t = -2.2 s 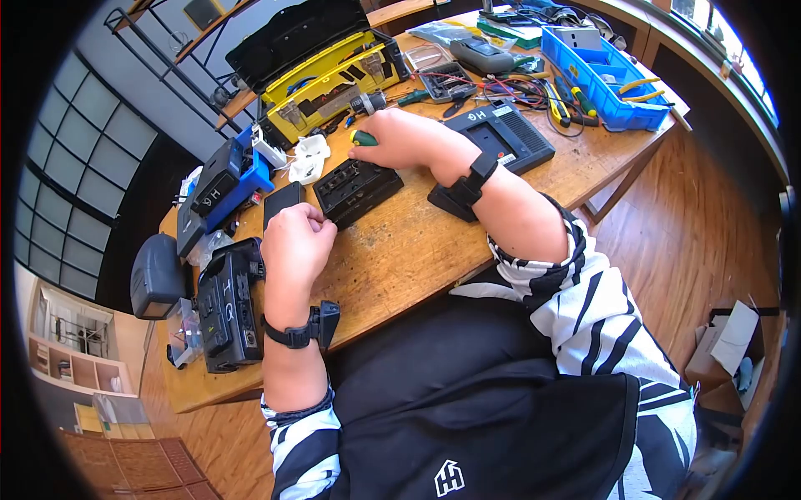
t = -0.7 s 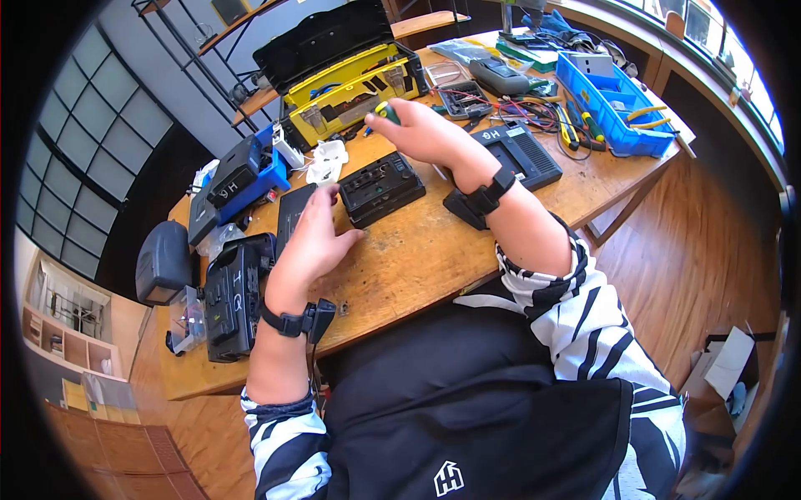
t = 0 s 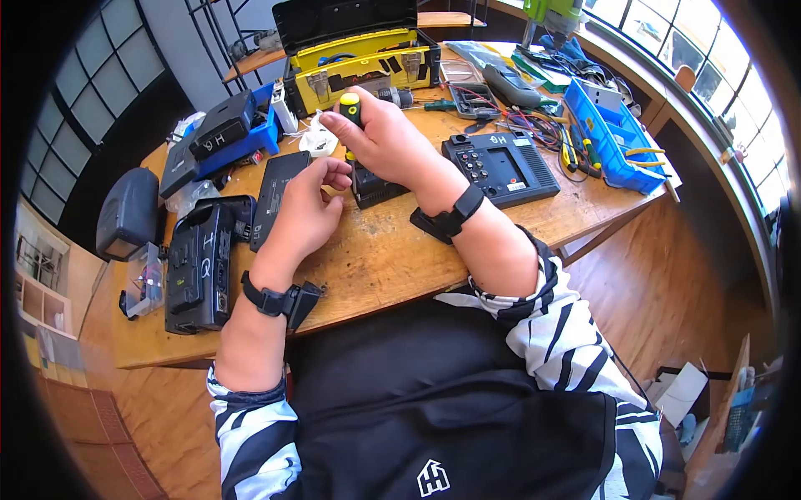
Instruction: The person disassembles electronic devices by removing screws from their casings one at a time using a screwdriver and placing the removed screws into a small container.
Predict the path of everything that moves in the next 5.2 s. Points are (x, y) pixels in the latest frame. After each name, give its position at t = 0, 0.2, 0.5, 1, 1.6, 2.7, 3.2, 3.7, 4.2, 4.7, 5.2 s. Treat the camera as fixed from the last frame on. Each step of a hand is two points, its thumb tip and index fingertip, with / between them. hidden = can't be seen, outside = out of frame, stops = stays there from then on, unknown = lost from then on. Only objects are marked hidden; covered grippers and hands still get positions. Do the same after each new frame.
left hand: (342, 199)/(346, 170) (340, 196)/(347, 174) (344, 196)/(351, 176) (345, 193)/(352, 175) (349, 179)/(355, 162) (360, 179)/(360, 172) (362, 179)/(358, 171) (364, 181)/(359, 182) (362, 188)/(361, 177) (353, 183)/(356, 172) (342, 183)/(356, 174)
right hand: (322, 121)/(347, 116) (320, 126)/(347, 117) (318, 130)/(346, 119) (317, 136)/(347, 120) (319, 128)/(339, 131) (336, 132)/(341, 109) (335, 130)/(325, 111) (334, 130)/(335, 109) (344, 117)/(326, 109) (322, 102)/(321, 120) (329, 95)/(313, 119)

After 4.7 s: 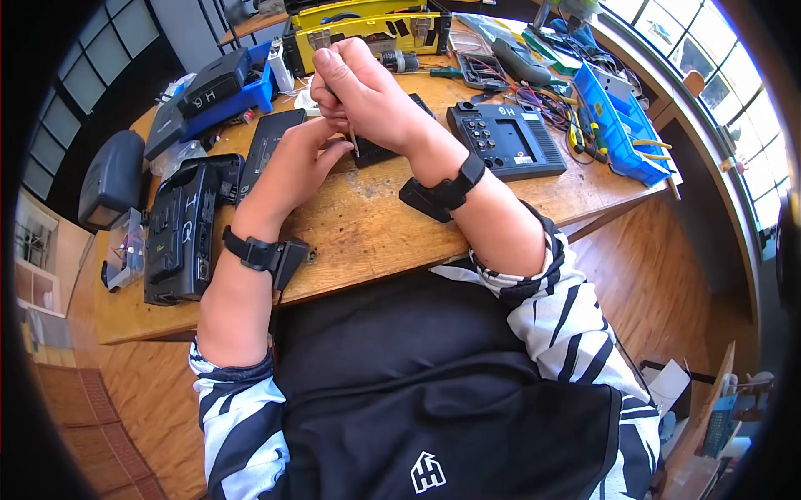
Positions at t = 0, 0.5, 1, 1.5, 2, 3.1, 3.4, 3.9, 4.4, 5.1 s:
green and yellow screwdriver: (340, 102) (340, 97) (343, 93) (346, 91) (351, 91) (436, 51) (441, 48) (449, 47) (431, 53) (398, 104)
left hand: (347, 144)/(351, 132) (336, 143)/(351, 135) (336, 143)/(355, 131) (336, 145)/(355, 131) (358, 152)/(350, 134) (352, 148)/(342, 142) (352, 147)/(341, 142) (354, 147)/(341, 146) (357, 148)/(340, 153) (355, 144)/(343, 144)
right hand: (321, 52)/(318, 73) (330, 46)/(309, 72) (340, 40)/(315, 63) (347, 38)/(323, 64) (362, 36)/(327, 61) (466, 23)/(433, 26) (472, 23)/(438, 24) (481, 24)/(448, 23) (460, 25)/(429, 33) (395, 56)/(383, 85)

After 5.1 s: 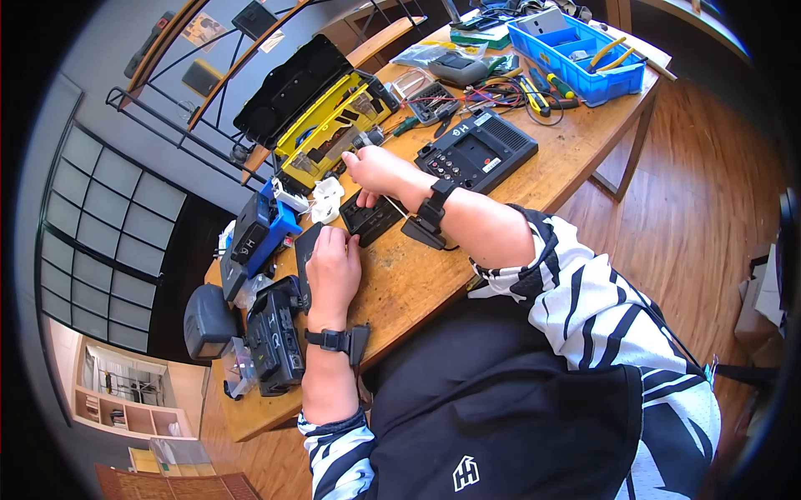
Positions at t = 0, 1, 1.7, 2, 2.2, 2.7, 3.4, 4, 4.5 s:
green and yellow screwdriver: (373, 185) (378, 186) (361, 141) (363, 143) (362, 142) (363, 143) (357, 153) (356, 156) (349, 188)
small black boxy device: (370, 216) (371, 215) (369, 211) (372, 226) (374, 227) (372, 214) (372, 208) (372, 199) (368, 211)
left hand: (355, 236)/(347, 241) (310, 183)/(306, 188) (373, 231)/(343, 212) (338, 220)/(337, 218) (341, 246)/(358, 225) (373, 242)/(355, 218) (364, 244)/(338, 201) (366, 236)/(333, 199) (331, 244)/(294, 236)
right hand: (344, 155)/(355, 178) (343, 153)/(352, 182) (355, 109)/(347, 131) (355, 110)/(347, 133) (355, 110)/(346, 132) (355, 110)/(345, 133) (343, 117)/(335, 140) (339, 121)/(333, 145) (336, 209)/(347, 201)

